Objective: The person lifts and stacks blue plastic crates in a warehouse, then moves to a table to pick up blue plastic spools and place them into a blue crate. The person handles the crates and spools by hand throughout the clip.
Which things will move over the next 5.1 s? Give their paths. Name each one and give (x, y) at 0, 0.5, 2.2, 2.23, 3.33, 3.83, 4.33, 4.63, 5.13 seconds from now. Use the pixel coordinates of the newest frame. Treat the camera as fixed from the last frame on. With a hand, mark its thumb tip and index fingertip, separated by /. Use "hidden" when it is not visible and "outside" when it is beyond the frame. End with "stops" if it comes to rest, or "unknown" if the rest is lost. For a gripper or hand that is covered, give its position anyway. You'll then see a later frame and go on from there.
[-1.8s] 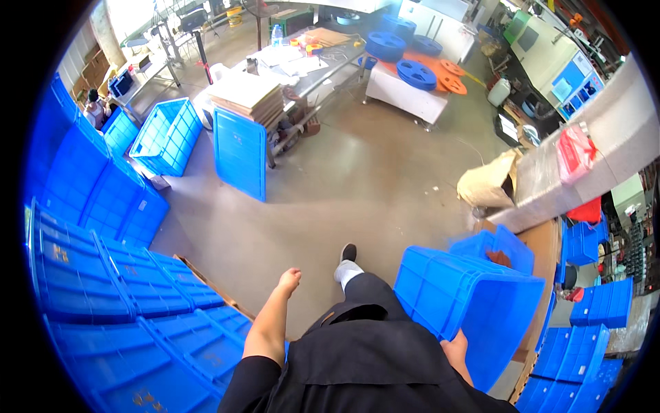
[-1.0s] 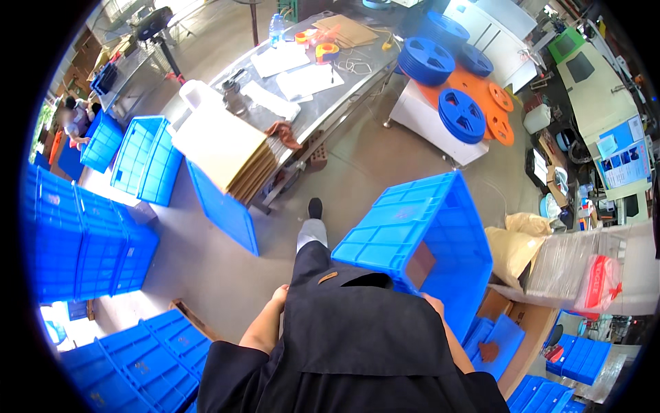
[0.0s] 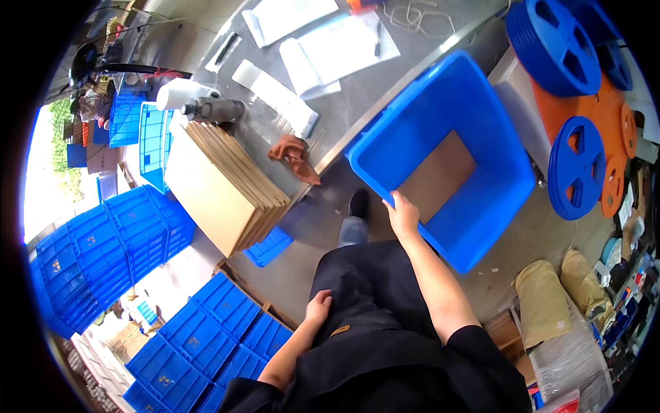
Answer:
brown cardboard sheet: (435, 178) (443, 164) (212, 201) stops
stack of blue plastic spools: (553, 46) (553, 46) (553, 46) (553, 46) (553, 46) (553, 46) (553, 46) (553, 46) (539, 38)
blue plastic spool: (577, 167) (577, 167) (577, 167) (577, 167) (565, 173) (621, 196) (583, 32) (547, 34) (537, 37)
left hand: (329, 297)/(329, 291) (355, 265)/(355, 252) (230, 244)/(236, 232) (232, 239)/(239, 227) (437, 309)/(430, 300) (437, 322)/(432, 317) (518, 269)/(511, 260) (508, 295)/(500, 292) (521, 289)/(513, 283)
right hand: (383, 204)/(392, 197) (415, 199)/(420, 192) (326, 276)/(309, 257) (347, 276)/(334, 256) (543, 217)/(543, 206) (616, 228)/(617, 207) (583, 93)/(581, 77) (555, 97)/(551, 82) (543, 97)/(536, 88)

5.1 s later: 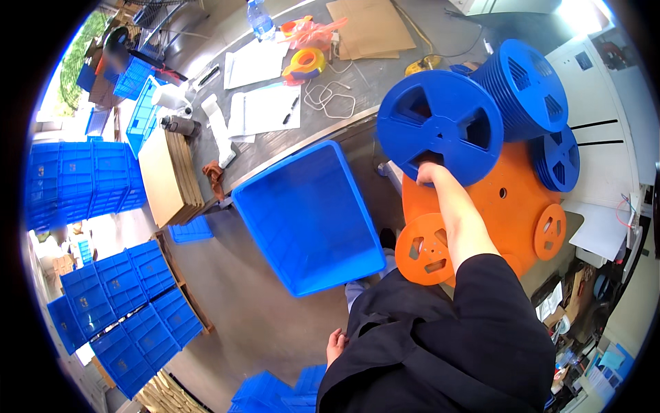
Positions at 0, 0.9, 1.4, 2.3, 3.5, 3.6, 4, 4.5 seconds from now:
reddish-brown cloth: (213, 178) (213, 178) (213, 178) (213, 178) (210, 220) (247, 280) (286, 313) (239, 331)
stack of blue plastic spools: (439, 129) (428, 191) (313, 321) (313, 336) (245, 270) (252, 282) (301, 347) (304, 360)
blue plastic spool: (439, 128) (409, 197) (312, 314) (305, 331) (249, 267) (256, 277) (298, 338) (297, 357)
left hand: (341, 335)/(339, 328) (324, 317)/(323, 312) (251, 285)/(242, 273) (254, 306)/(255, 298) (222, 232)/(229, 226) (250, 285)/(258, 282) (286, 311)/(288, 299) (269, 348)/(277, 346)
right hand: (420, 185)/(421, 175) (453, 204)/(442, 185) (379, 370)/(364, 345) (358, 357)/(353, 340) (278, 330)/(282, 305) (288, 340)/(291, 314) (343, 381)/(341, 359) (351, 405)/(346, 383)

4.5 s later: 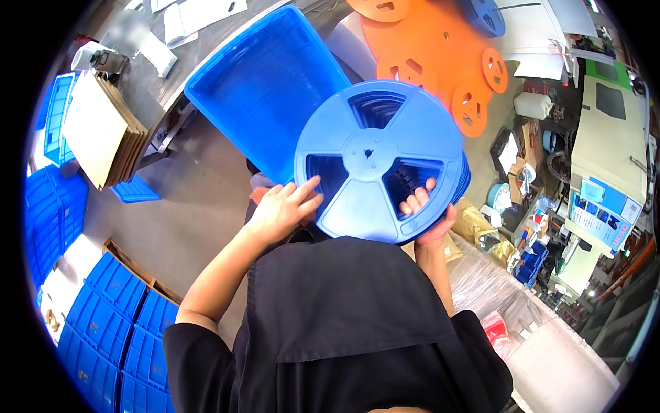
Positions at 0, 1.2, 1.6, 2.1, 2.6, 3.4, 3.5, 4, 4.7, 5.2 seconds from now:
reddish-brown cloth: (261, 194) (238, 208) (261, 180) (278, 160) (286, 141) (292, 200) (295, 197) (254, 174) (284, 157) (276, 149)
stack of blue plastic spools: (378, 162) (375, 173) (364, 170) (352, 169) (344, 163) (337, 155) (336, 154) (353, 149) (351, 166) (350, 168)
blue plastic spool: (371, 156) (266, 116) (271, 123) (268, 130) stops
blue plastic spool: hidden (361, 166) (349, 160) (337, 157) (335, 149) (326, 142) (324, 141) (266, 129) stops
blue plastic spool: hidden hidden hidden hidden hidden hidden hidden (343, 145) (340, 166) (339, 169)
left hand: (305, 214)/(316, 198) (233, 188)/(237, 177) (258, 163)/(259, 160) (272, 147)/(267, 145) (291, 149)/(281, 134) (296, 206)/(306, 181) (297, 204)/(304, 180) (245, 163)/(246, 161) (270, 148)/(268, 149) (262, 143)/(257, 141)
right hand: (454, 204)/(430, 184) (426, 196)/(411, 180) (406, 191)/(394, 180) (395, 185)/(381, 180) (402, 176)/(386, 168) (392, 158)/(376, 152) (390, 154)/(374, 149) (387, 159)/(374, 156) (383, 185)/(370, 180) (381, 186)/(368, 183)

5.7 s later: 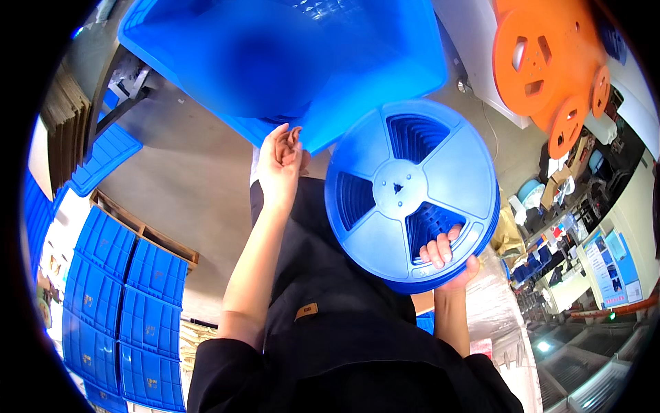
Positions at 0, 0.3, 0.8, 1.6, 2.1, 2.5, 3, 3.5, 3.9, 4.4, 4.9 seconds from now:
reddish-brown cloth: (290, 148) (434, 207) (289, 226) (273, 233) (287, 183) (298, 113) (274, 169) (360, 165) (295, 200) (288, 217) (262, 212)
stack of blue plastic spools: (410, 194) (404, 195) (408, 192) (432, 198) (416, 191) (413, 181) (406, 189) (394, 194) (397, 193) (403, 185) (425, 185)
blue plastic spool: (400, 189) (402, 187) (409, 172) (294, 91) (290, 76) (271, 67) hidden hidden hidden hidden hidden
blue plastic spool: hidden hidden hidden (418, 181) (401, 178) (397, 170) (406, 187) (389, 192) (386, 184) (375, 178) (265, 120)
left hand: (299, 143)/(288, 125) (437, 235)/(462, 204) (284, 215)/(310, 183) (254, 193)/(263, 182) (269, 141)/(273, 134) (281, 98)/(279, 96) (269, 168)/(265, 148) (403, 194)/(422, 165) (311, 245)/(332, 225) (305, 251)/(319, 233) (243, 212)/(248, 192)
right hand: (474, 258)/(455, 237) (491, 265)/(470, 250) (497, 250)/(478, 234) (484, 244)/(464, 214) (471, 245)/(452, 216) (468, 236)/(451, 210) (497, 251)/(475, 239) (490, 253)/(463, 243) (494, 228)/(470, 221) (500, 219)/(469, 189) (474, 234)/(456, 208)

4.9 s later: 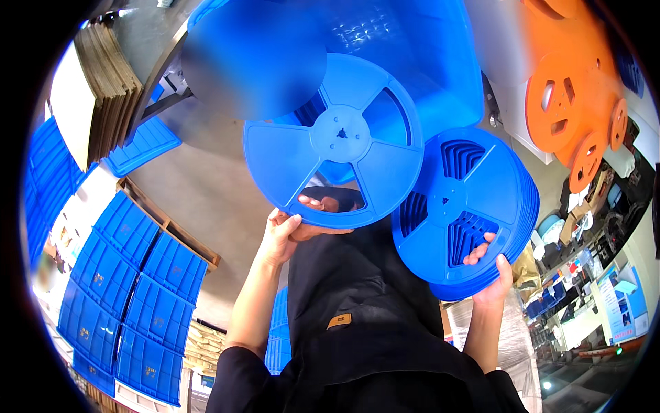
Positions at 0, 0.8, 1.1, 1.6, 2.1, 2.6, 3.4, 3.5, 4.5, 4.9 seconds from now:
reddish-brown cloth: (319, 219) (334, 139) (354, 152) (368, 198) (371, 195) (364, 209) (342, 148) (344, 143) (462, 181) (448, 155)
stack of blue plastic spools: (464, 211) (439, 213) (441, 212) (442, 217) (446, 208) (469, 194) (445, 204) (445, 204) (442, 212) (449, 209)
blue plastic spool: (337, 136) (330, 91) (339, 92) (339, 92) (339, 92) hidden hidden hidden hidden hidden
blue plastic spool: (448, 201) (427, 203) (437, 204) (435, 209) (437, 193) (370, 152) (341, 96) (340, 92) (346, 89) (348, 87)
blue plastic spool: hidden hidden hidden hidden hidden (455, 182) (434, 191) (433, 191) (437, 206) (440, 201)
left hand: (301, 216)/(306, 199) (327, 123)/(321, 117) (354, 155)/(356, 139) (363, 241)/(386, 219) (364, 245)/(381, 226) (351, 225)/(353, 210) (339, 138)/(340, 130) (343, 132)/(343, 126) (439, 232)/(455, 212) (424, 192)/(439, 174)
right hand: (503, 255)/(489, 233) (489, 259)/(471, 242) (508, 263)/(489, 255) (512, 259)/(491, 256) (519, 239)/(498, 226) (523, 245)/(502, 211) (491, 244)/(474, 229) (489, 245)/(472, 231) (516, 261)/(495, 262) (518, 258)/(492, 259)

